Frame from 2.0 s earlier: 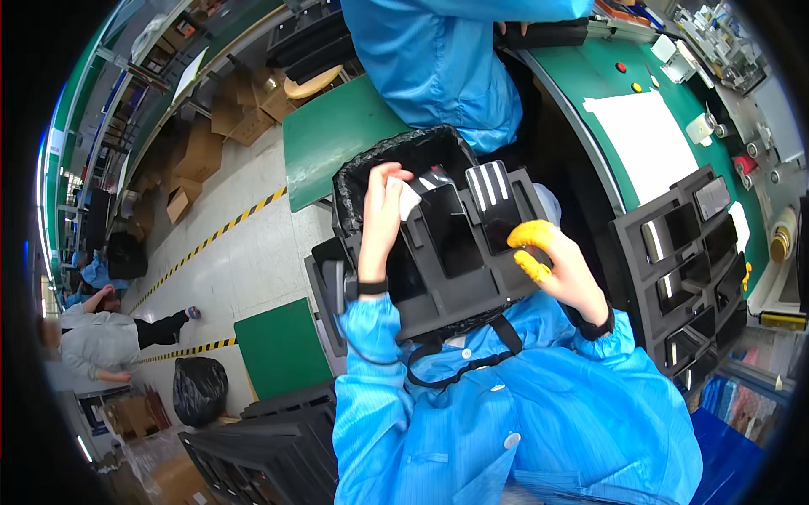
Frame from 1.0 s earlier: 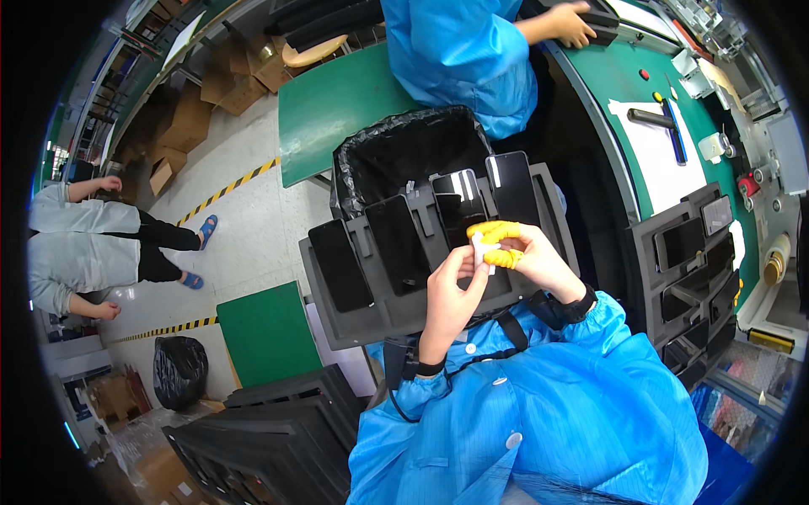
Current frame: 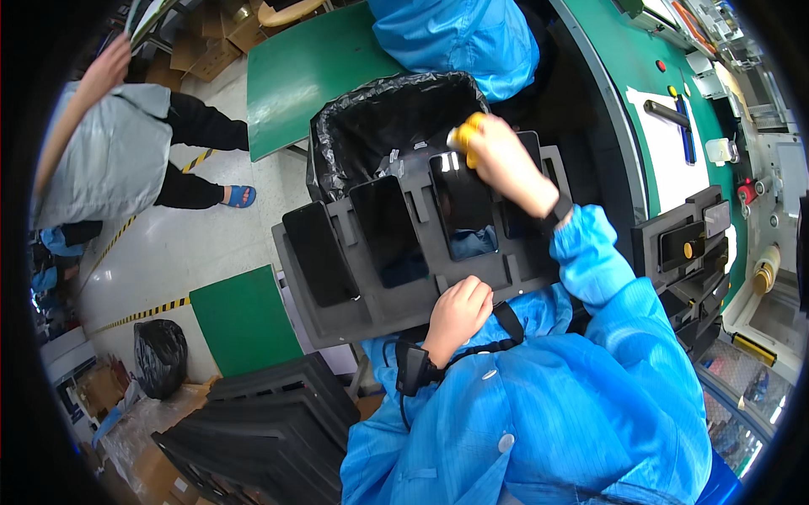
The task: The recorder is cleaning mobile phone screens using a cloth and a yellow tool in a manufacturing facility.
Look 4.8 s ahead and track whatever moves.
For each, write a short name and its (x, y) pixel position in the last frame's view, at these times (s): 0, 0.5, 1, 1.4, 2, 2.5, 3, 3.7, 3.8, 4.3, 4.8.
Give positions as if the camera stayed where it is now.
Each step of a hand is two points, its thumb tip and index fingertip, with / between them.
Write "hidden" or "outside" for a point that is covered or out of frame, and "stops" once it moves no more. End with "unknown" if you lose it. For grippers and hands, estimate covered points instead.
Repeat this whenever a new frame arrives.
white cleaning cloth: (454, 139) (439, 126) (422, 114) (431, 138) (457, 174) (482, 203) (546, 120) (522, 173) (517, 156) (520, 119) (520, 173)
right hand: (470, 152)/(460, 140) (452, 142)/(438, 128) (437, 131)/(430, 122) (443, 148)/(435, 137) (475, 190)/(462, 177) (500, 214)/(486, 205) (557, 136)/(552, 123) (534, 181)/(529, 170) (527, 163)/(520, 152) (530, 132)/(521, 117) (533, 183)/(524, 173)

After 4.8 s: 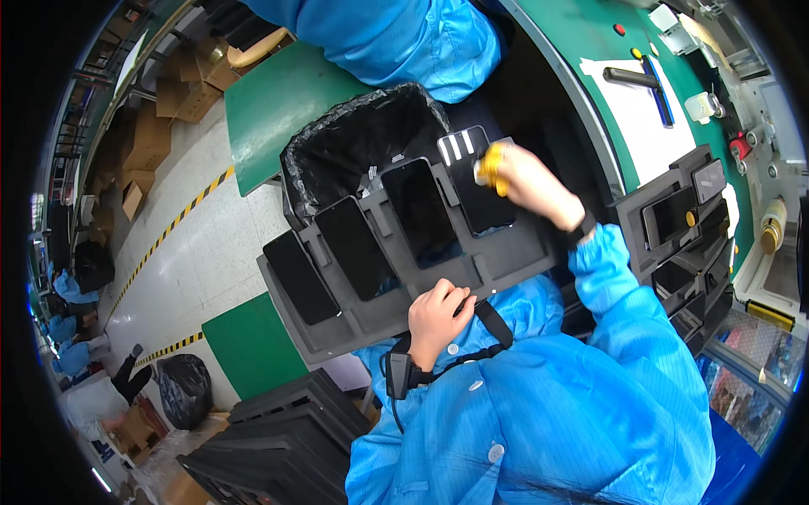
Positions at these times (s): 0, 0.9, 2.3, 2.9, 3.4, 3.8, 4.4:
white cleaning cloth: (480, 172) (450, 170) (361, 217) (363, 277) (369, 295) (387, 275) (329, 268)
right hand: (497, 179)/(484, 171) (472, 188)/(457, 178) (380, 221)/(358, 218) (386, 295)/(366, 291) (392, 297)/(379, 295) (404, 270)/(389, 267) (352, 271)/(328, 266)

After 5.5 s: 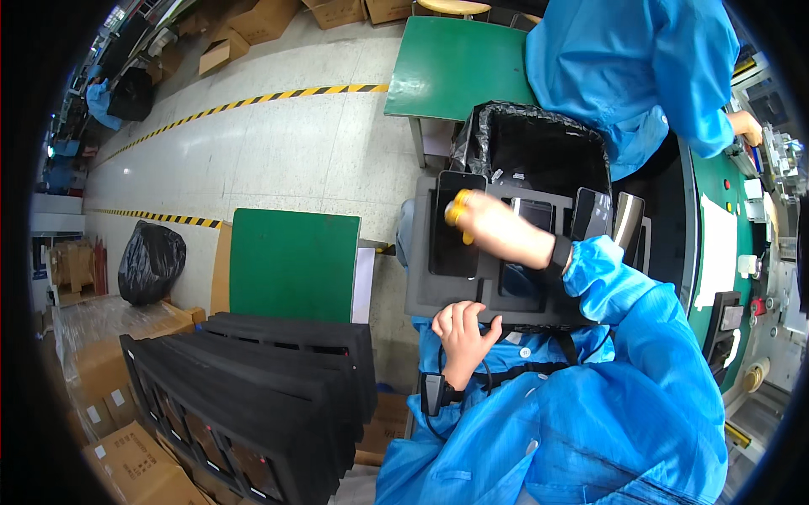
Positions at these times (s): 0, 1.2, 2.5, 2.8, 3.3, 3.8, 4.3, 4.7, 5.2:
white cleaning cloth: (450, 211) hidden (632, 297) (645, 402) (612, 467) (620, 463) (626, 330) (595, 260) (608, 244)
grey foam tray with four phones: (544, 260) (545, 258) (576, 268) (649, 331) (672, 400) (683, 388) (697, 375) stops
black phone: hidden hidden hidden hidden hidden (607, 261) (593, 262) (568, 260) (581, 237)
black phone: hidden hidden hidden hidden hidden (643, 272) (643, 272) (603, 262) (613, 242)
left hand: (496, 318)/(481, 308) (493, 318)/(477, 308) (405, 274)/(393, 252) (487, 254)/(493, 219) (671, 293)/(681, 285) (700, 296)/(701, 294) (586, 276)/(586, 261) (548, 264)/(526, 237) (559, 240)/(552, 215)
right hand: (465, 228)/(454, 218) (451, 283)/(446, 274) (639, 295)/(639, 281) (647, 402)/(652, 394) (614, 472)/(618, 468) (623, 469)/(627, 468) (627, 337)/(633, 326) (599, 261)/(600, 250) (613, 248)/(615, 236)

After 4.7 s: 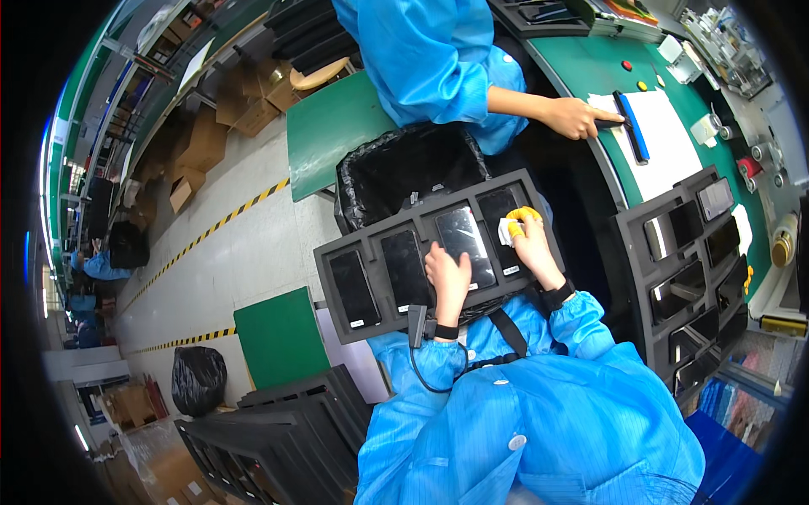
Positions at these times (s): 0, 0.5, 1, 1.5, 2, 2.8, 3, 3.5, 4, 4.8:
white cleaning cloth: (508, 230) (505, 210) (421, 276) (413, 273) (376, 278) (369, 317) hidden hidden hidden hidden
black phone: (353, 288) (353, 288) (354, 278) (352, 274) stops
black phone: (404, 270) (404, 270) (406, 269) (406, 265) (396, 252) stops
black phone: (464, 246) (454, 223) stops
black phone: (503, 230) (500, 207) (509, 207) stops
clear protective films: hidden hidden hidden hidden (349, 270) (349, 270) (349, 280) (398, 248) (412, 247) (456, 219)
left hand: (464, 257)/(432, 244) (451, 233)/(432, 216) (375, 284)/(339, 281) (376, 271)/(337, 274) (376, 282)/(369, 273) (373, 313)/(360, 298) (377, 327)/(368, 317) (425, 292)/(418, 269) (431, 294)/(423, 269) (477, 273)/(474, 249)
right hand: (511, 229)/(509, 218) (512, 211)/(508, 198) (427, 269)/(424, 263) (415, 267)/(411, 260) (381, 270)/(375, 259) (365, 271)/(360, 262) (372, 300)/(368, 292) (415, 217)/(416, 206) (415, 215)/(419, 203) (465, 193)/(468, 186)

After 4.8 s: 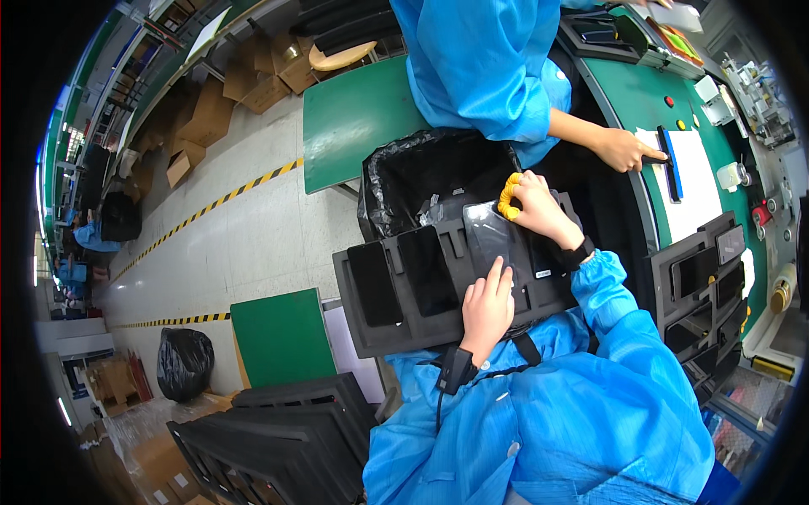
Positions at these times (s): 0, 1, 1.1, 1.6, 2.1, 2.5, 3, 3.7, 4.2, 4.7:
white cleaning cloth: hidden hidden hidden hidden (452, 240) (488, 236) (503, 275) (496, 248) (494, 259) (479, 278)
clear protective films: (493, 240) (548, 233) (546, 232) (541, 234) (484, 224) (450, 199) stops
left hand: (507, 296)/(507, 272) (548, 296)/(556, 273) (549, 289)/(557, 266) (545, 288)/(550, 266) (468, 227)/(468, 221) (487, 232)/(488, 215) (508, 281)/(500, 262) (516, 331)/(518, 324) (518, 327)/(520, 314) (517, 328)/(521, 313)
right hand: (503, 212)/(507, 205) (565, 207)/(565, 197) (562, 200)/(563, 190) (562, 214)/(556, 205) (580, 296)/(590, 254) (547, 295)/(546, 267) (514, 277)/(508, 264) (510, 256)/(496, 243) (507, 263)/(499, 253) (488, 283)/(485, 275)

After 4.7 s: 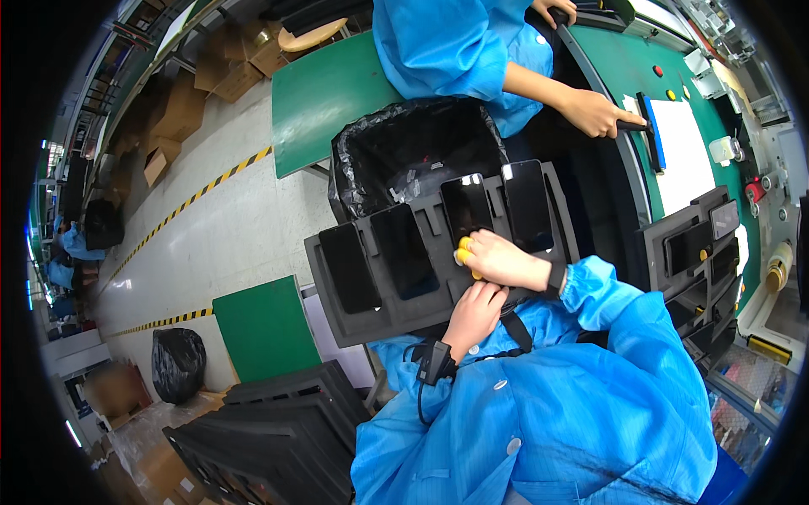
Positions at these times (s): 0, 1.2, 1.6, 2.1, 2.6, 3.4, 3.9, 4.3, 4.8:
white cleaning cloth: (459, 256) (448, 194) (490, 250) (454, 180) (401, 187) (407, 280) (377, 231) (396, 250) (377, 212)
left hand: (502, 307)/(507, 292) (500, 305)/(506, 291) (502, 305)/(507, 290) (493, 307)/(499, 289) (468, 315)/(471, 301) stops
right hand: (469, 261)/(465, 253) (468, 207)/(461, 199) (504, 255)/(497, 248) (468, 190)/(458, 179) (418, 199)/(401, 190) (425, 283)/(413, 280) (397, 247)/(385, 240) (418, 257)/(405, 251) (395, 220)/(381, 214)

